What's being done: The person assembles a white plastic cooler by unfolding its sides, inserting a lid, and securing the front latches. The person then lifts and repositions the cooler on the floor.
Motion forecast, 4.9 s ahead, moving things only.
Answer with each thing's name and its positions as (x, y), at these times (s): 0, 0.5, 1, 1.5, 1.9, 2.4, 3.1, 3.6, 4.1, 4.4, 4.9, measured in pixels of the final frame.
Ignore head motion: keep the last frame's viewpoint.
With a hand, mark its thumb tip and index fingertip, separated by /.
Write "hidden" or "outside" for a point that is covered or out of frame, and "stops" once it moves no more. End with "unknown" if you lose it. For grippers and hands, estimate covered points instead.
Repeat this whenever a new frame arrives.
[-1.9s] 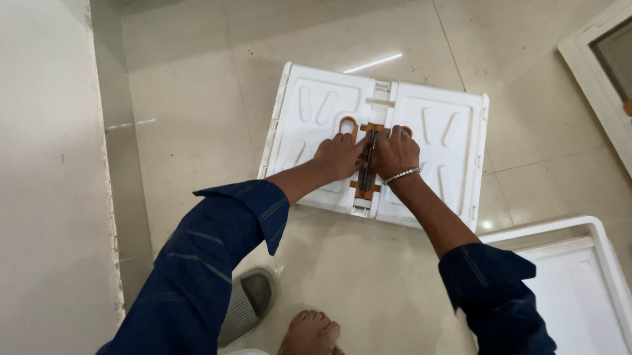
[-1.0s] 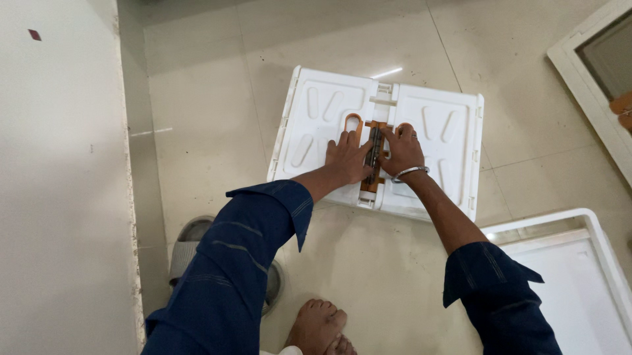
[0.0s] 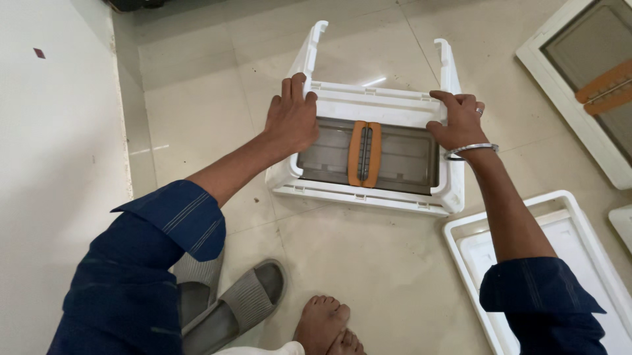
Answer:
white folding plastic cooler box with orange door handles: (367, 141) (369, 142) (371, 138) (373, 137) (376, 135) (379, 133) (378, 131) (376, 128) (378, 129) (380, 135) (379, 137)
left hand: (306, 123)/(306, 105) (275, 136)/(285, 104) (247, 142)/(268, 99) (282, 141)/(289, 100) (323, 150)/(325, 120) (359, 131)/(353, 106) (352, 129)/(346, 95) (336, 120)/(347, 93) (349, 130)/(354, 86) (370, 142)/(351, 104) (394, 153)/(382, 115)
right hand: (429, 128)/(432, 94) (471, 134)/(492, 100) (485, 151)/(509, 104) (474, 136)/(500, 97) (388, 157)/(403, 125) (375, 144)/(399, 112) (375, 152)/(397, 104) (374, 148)/(400, 104) (378, 153)/(408, 99) (391, 136)/(413, 106) (447, 168)/(471, 118)

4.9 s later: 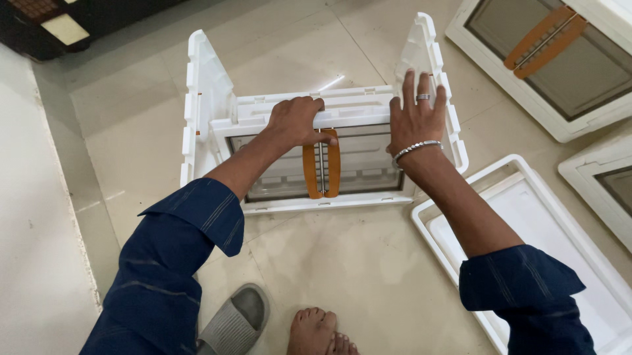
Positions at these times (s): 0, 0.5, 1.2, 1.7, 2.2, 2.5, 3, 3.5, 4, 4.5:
white folding plastic cooler box with orange door handles: (320, 136) (320, 132) (317, 109) (316, 110) (316, 112) (314, 110) (314, 112) (314, 114) (312, 110) (312, 117)
left hand: (336, 148)/(318, 114) (331, 154)/(328, 120) (328, 159)/(325, 128) (399, 167)/(397, 137) (424, 171)/(407, 149) (422, 172)/(411, 148) (418, 175)/(414, 147) (409, 167)/(412, 148) (408, 179)/(410, 144) (344, 150)/(322, 135)
right hand: (390, 152)/(399, 101) (411, 148)/(434, 102) (395, 156)/(418, 106) (420, 126)/(418, 136) (459, 128)/(433, 148) (460, 126)/(432, 149) (458, 120)/(422, 144) (454, 122)/(440, 120) (455, 118)/(437, 115) (381, 111)/(389, 121)

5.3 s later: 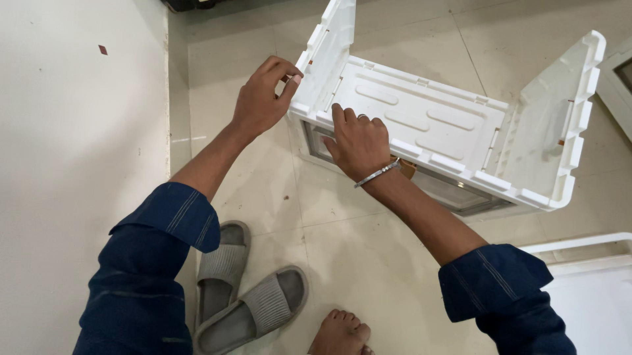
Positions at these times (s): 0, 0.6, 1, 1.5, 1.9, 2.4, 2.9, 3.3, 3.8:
left hand: (296, 80)/(298, 79) (300, 138)/(307, 124) (310, 144)/(309, 122) (309, 144)/(309, 123) (310, 144)/(309, 123) (311, 141)/(309, 123) (323, 158)/(311, 122) (324, 147)/(319, 108) (307, 73)/(311, 76)
right hand: (326, 143)/(340, 115) (341, 149)/(364, 137) (341, 153)/(367, 144) (341, 153)/(368, 145) (340, 153)/(367, 144) (340, 152)/(367, 146) (340, 151)/(366, 147) (341, 154)/(362, 140) (341, 154)/(362, 141)

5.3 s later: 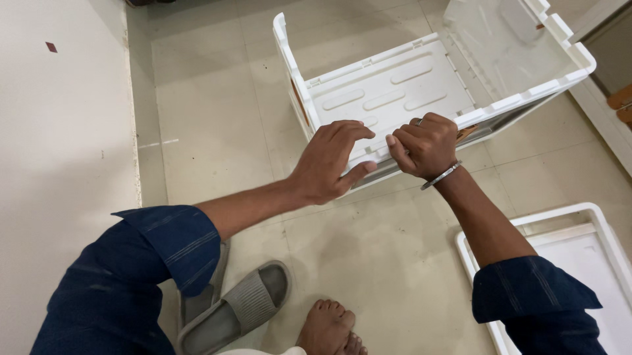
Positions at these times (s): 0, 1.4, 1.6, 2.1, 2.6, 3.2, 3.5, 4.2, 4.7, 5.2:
white folding plastic cooler box with orange door handles: (405, 94) (396, 90) (400, 88) (403, 89) (415, 101) (426, 107) (425, 104) (420, 100) (412, 103) (423, 92)
left hand: (375, 167)/(370, 136) (421, 177)/(395, 146) (417, 175)/(398, 139) (332, 129)/(305, 104) (369, 157)/(334, 146) (440, 200)/(425, 187) (436, 140)/(420, 168) (425, 182)/(450, 165) (428, 193)/(453, 167) (462, 174)/(465, 159)
right hand: (392, 133)/(403, 146) (448, 136)/(454, 160) (448, 137)/(457, 160) (435, 128)/(455, 115) (495, 121)/(521, 86) (542, 112)/(552, 75) (548, 111)/(555, 80) (544, 109)/(563, 74) (554, 102)/(564, 73) (560, 101)/(572, 70)

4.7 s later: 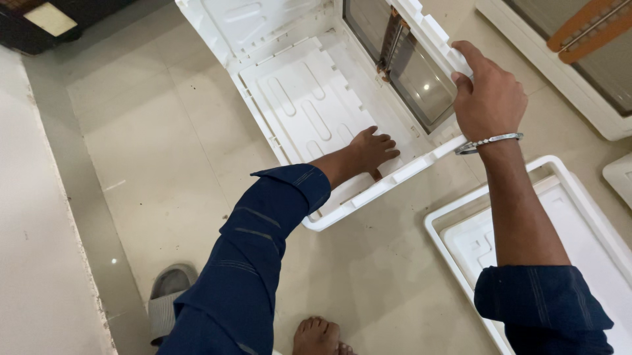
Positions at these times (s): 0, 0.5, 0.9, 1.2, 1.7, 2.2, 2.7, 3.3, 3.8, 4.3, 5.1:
white folding plastic cooler box with orange door handles: (334, 101) (335, 90) (344, 98) (342, 102) (342, 105) (339, 110) (339, 111) (336, 110) (339, 111) (354, 90) (343, 89)
left hand: (378, 183)/(396, 152) (397, 162)/(397, 146) (375, 169)/(375, 158) (349, 182)/(349, 171) (305, 203)/(309, 195) (303, 251)/(299, 200) (317, 239)/(289, 205) (315, 230)/(291, 207) (324, 232)/(300, 203) (386, 195)/(390, 172) (321, 135)/(303, 86)
right hand: (456, 76)/(457, 46) (459, 74)/(461, 43) (460, 77)/(462, 44) (459, 80)/(460, 46) (459, 82)/(462, 50) (457, 80)/(460, 46) (456, 83)/(458, 50) (458, 83)/(458, 45) (416, 99)/(418, 96) (337, 181)/(365, 154) (369, 147)/(386, 136)

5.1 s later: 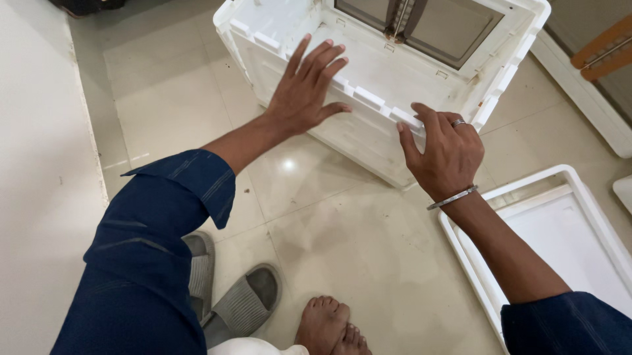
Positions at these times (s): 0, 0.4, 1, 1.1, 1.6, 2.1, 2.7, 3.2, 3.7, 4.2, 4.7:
white folding plastic cooler box with orange door handles: (383, 67) (380, 71) (380, 72) (376, 73) (377, 73) (376, 73) (373, 74) (381, 72) (387, 70) (404, 80) (406, 83)
left hand: (354, 111)/(346, 61) (322, 100)/(308, 71) (414, 137)/(410, 80) (432, 148)/(432, 96) (445, 154)/(436, 126) (446, 152)/(439, 124) (413, 152)/(424, 107) (285, 37)/(270, 28) (249, 23)/(247, 33) (285, 68)/(281, 81) (320, 126)/(296, 83)
right hand: (400, 123)/(417, 115) (392, 133)/(414, 126) (533, 112)/(472, 126) (527, 112)/(471, 124) (517, 107)/(475, 129) (520, 108)/(469, 124) (450, 119)/(452, 123) (431, 133)/(446, 133) (469, 127)/(478, 133) (526, 117)/(521, 127) (528, 124)/(515, 126)

